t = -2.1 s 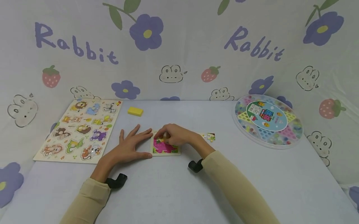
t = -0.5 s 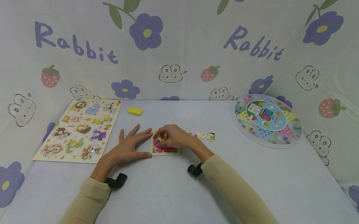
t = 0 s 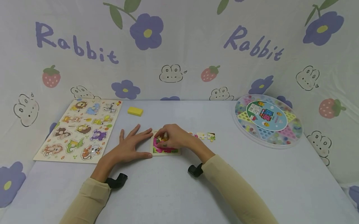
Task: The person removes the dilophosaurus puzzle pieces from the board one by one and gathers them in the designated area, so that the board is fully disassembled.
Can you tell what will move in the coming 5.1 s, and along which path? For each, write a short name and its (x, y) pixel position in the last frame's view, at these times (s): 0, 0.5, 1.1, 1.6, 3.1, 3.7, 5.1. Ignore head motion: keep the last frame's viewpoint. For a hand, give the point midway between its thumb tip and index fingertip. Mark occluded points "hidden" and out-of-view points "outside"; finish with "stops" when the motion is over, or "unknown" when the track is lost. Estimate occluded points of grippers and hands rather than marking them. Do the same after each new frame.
pink and green side puzzle piece: (159, 141) (164, 139) (181, 138) (188, 143) (188, 143) hidden (189, 145)
right hand: (162, 139) (167, 137) (182, 138) (189, 141) (188, 141) (176, 137) (171, 137)

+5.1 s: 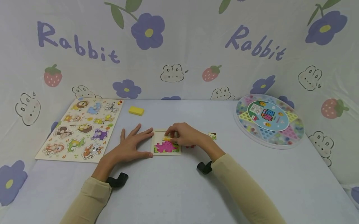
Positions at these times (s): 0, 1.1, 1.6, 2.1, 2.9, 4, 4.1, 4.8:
pink and yellow center puzzle piece: (167, 142) (167, 141) (167, 141) (167, 140) (173, 140) (198, 143) (199, 143) (202, 145)
right hand: (172, 137) (171, 135) (171, 134) (172, 134) (179, 132) (202, 136) (203, 136) (204, 138)

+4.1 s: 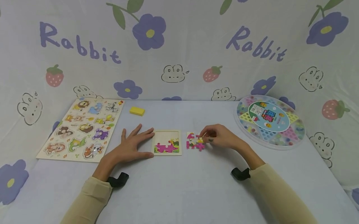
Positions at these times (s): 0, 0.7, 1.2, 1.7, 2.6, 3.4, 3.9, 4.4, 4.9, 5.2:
right hand: (204, 137) (205, 138) (205, 138) (205, 138) (202, 136) (182, 137) (178, 140) stops

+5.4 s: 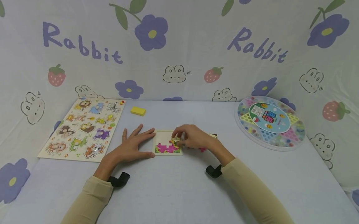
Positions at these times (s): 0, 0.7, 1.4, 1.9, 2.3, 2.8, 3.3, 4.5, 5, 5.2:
yellow and green side puzzle piece: (176, 141) (175, 142) (176, 141) (177, 140) (187, 140) (202, 141) (212, 144) (214, 146) stops
right hand: (178, 139) (178, 140) (179, 136) (182, 134) (190, 134) (204, 136) (213, 138) (215, 140) stops

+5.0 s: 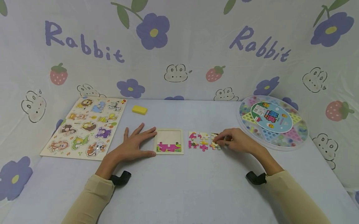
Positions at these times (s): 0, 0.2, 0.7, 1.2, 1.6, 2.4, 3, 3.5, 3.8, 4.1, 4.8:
right hand: (216, 140) (216, 140) (213, 136) (197, 134) (181, 136) (168, 142) (168, 142) (168, 142) (167, 141) (167, 141) (171, 138)

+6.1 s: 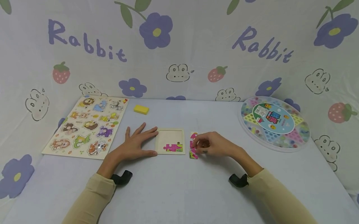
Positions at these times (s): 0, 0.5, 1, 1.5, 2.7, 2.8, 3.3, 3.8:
right hand: (197, 147) (197, 147) (197, 148) (195, 143) (176, 141) stops

